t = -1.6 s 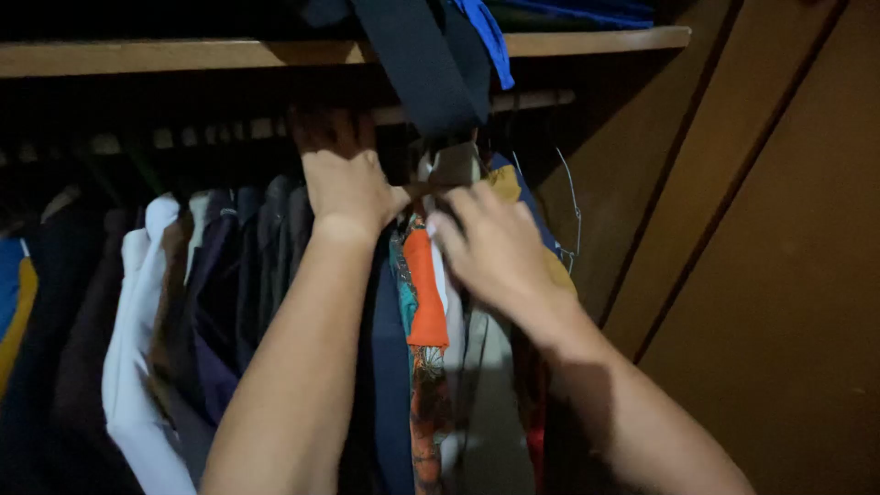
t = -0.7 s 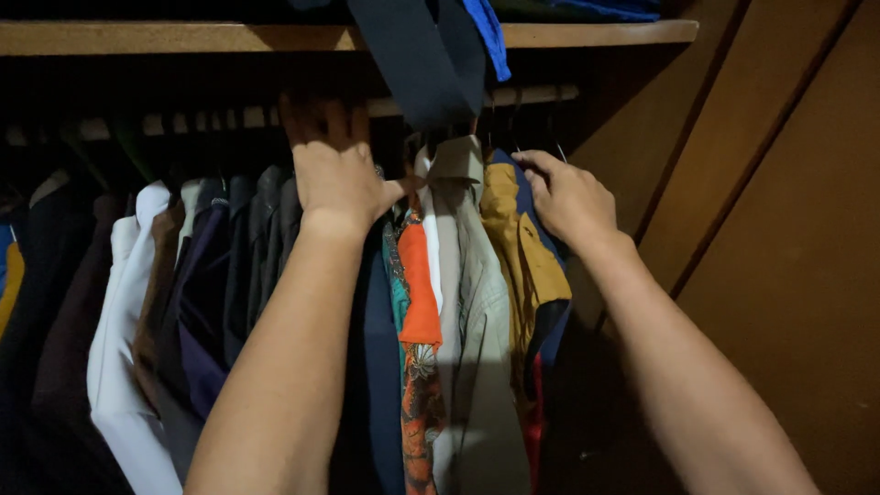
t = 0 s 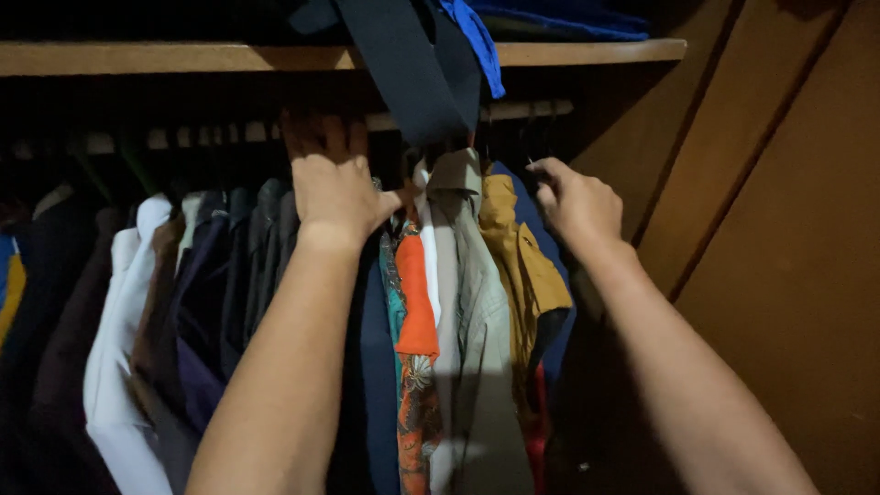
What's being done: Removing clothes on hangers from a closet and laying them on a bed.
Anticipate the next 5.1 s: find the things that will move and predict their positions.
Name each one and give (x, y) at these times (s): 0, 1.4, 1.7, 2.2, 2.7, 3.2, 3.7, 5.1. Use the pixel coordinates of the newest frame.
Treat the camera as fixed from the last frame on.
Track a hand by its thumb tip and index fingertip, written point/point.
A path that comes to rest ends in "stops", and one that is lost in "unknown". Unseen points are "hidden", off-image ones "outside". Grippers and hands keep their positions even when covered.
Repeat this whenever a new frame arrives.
wire hanger with black patterned scarves: hidden (520, 320) (517, 319) (514, 318) (519, 326) (513, 324) (542, 376) outside
wire hanger with red patterned scarves: hidden (493, 269) (496, 257) (492, 249) (501, 270) stops
bunch of orange, grey and mustard shirts on hangers: (474, 309) (434, 303) (437, 297) (439, 298) (436, 307) (430, 302) (432, 312) (353, 469)
left hand: (411, 187)/(349, 103) (466, 208)/(445, 138) (460, 205)/(437, 150) (458, 201)/(437, 147) (458, 205)/(434, 148) (455, 195)/(432, 138) (461, 190)/(432, 142) (515, 429)/(487, 440)
right hand: (539, 190)/(534, 167) (505, 205)/(529, 172) (499, 186)/(498, 189) (503, 166)/(508, 183) (521, 155)/(512, 160) (537, 156)/(521, 146) (574, 178)/(550, 150) (510, 291)/(488, 273)

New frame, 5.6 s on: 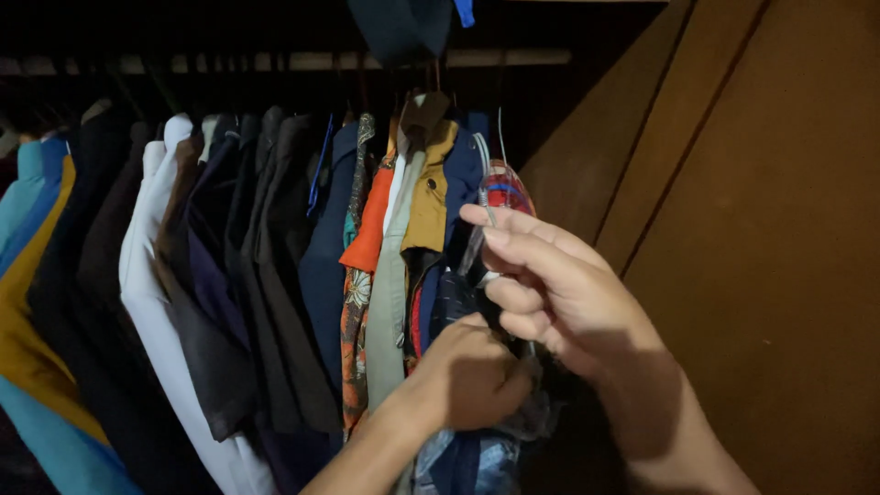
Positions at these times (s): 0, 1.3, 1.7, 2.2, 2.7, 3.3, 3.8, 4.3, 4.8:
wire hanger with black patterned scarves: (474, 419) (381, 410) (373, 392) (394, 418) (386, 401) (376, 401) (351, 424) outside outside
left hand: (527, 375)/(506, 376) (505, 335)/(459, 356) (475, 316)/(449, 321) (498, 329)/(483, 325) (533, 395)/(526, 395) (461, 392)/(469, 379) (444, 482)/(454, 473) unknown
right hand: (501, 234)/(465, 212) (328, 239)/(307, 249) (349, 256)/(345, 251) (369, 251)/(362, 246) (372, 201)/(362, 198) (377, 219)/(363, 220) (319, 223)/(305, 225) (213, 217)/(200, 218) outside

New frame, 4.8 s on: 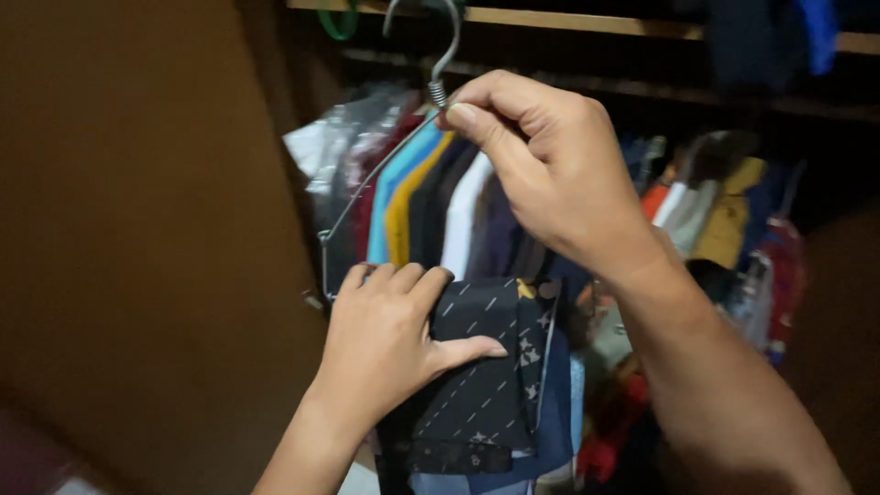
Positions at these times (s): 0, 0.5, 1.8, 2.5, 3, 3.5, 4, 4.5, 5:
wire hanger with black patterned scarves: (467, 371) (271, 428) hidden hidden hidden hidden hidden hidden hidden
left hand: (494, 341)/(436, 287) (319, 345)/(236, 330) unknown
right hand: (458, 112)/(449, 112) (205, 102)/(196, 102) unknown

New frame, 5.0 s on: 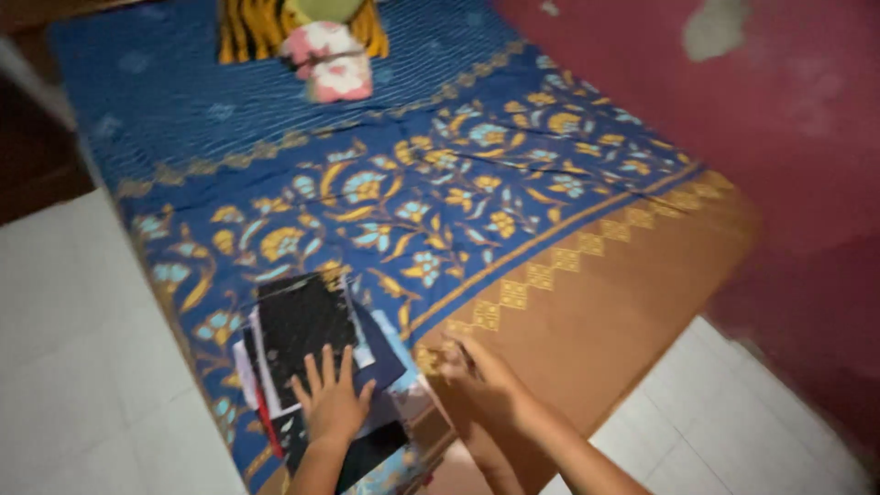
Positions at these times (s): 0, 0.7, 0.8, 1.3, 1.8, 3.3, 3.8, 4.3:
left hand: (374, 386)/(349, 348) outside outside unknown
right hand: (448, 370)/(443, 338) outside outside unknown

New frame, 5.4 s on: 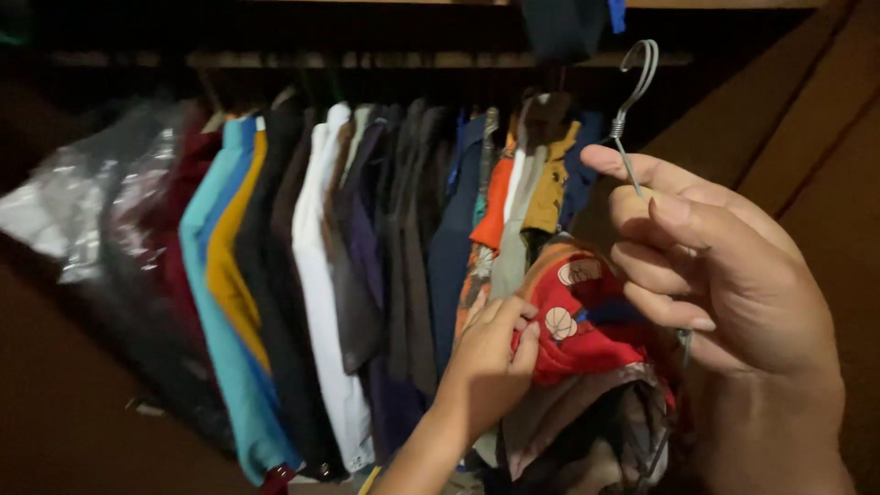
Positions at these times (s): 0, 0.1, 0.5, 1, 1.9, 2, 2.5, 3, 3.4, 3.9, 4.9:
wire hanger with red patterned scarves: (584, 344) (559, 361) (402, 439) outside outside outside hidden hidden hidden hidden hidden
left hand: (529, 325)/(529, 313) (506, 340)/(503, 328) (375, 421)/(363, 411) outside outside outside unknown
right hand: (666, 198)/(598, 155) (639, 219)/(568, 171) (456, 284)/(387, 234) (188, 308)/(122, 292) outside unknown

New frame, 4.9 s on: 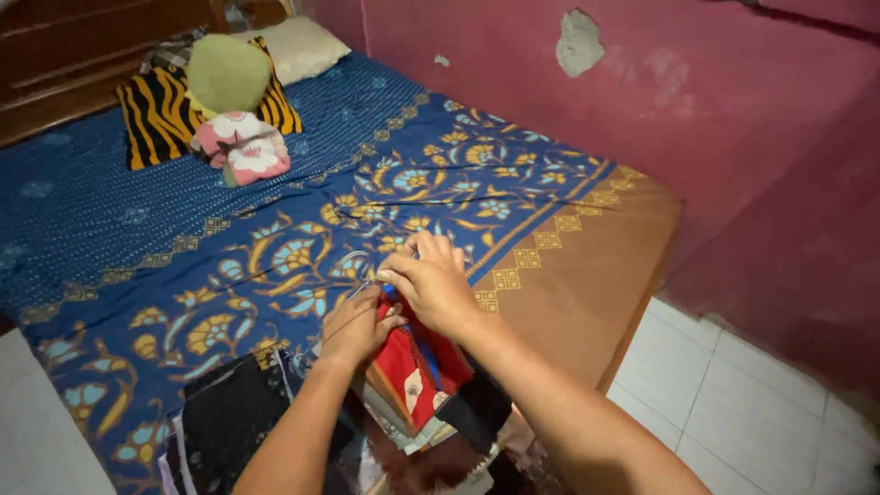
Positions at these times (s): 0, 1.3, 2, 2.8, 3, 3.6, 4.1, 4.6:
wire hanger with red patterned scarves: (419, 371) (397, 353) (352, 365) hidden hidden hidden hidden hidden
left hand: (405, 318)/(384, 300) (334, 312)/(335, 315) (496, 473)/(497, 452) outside outside unknown
right hand: (385, 277)/(386, 271) (434, 450)/(427, 393) (532, 477)/(533, 425) outside unknown

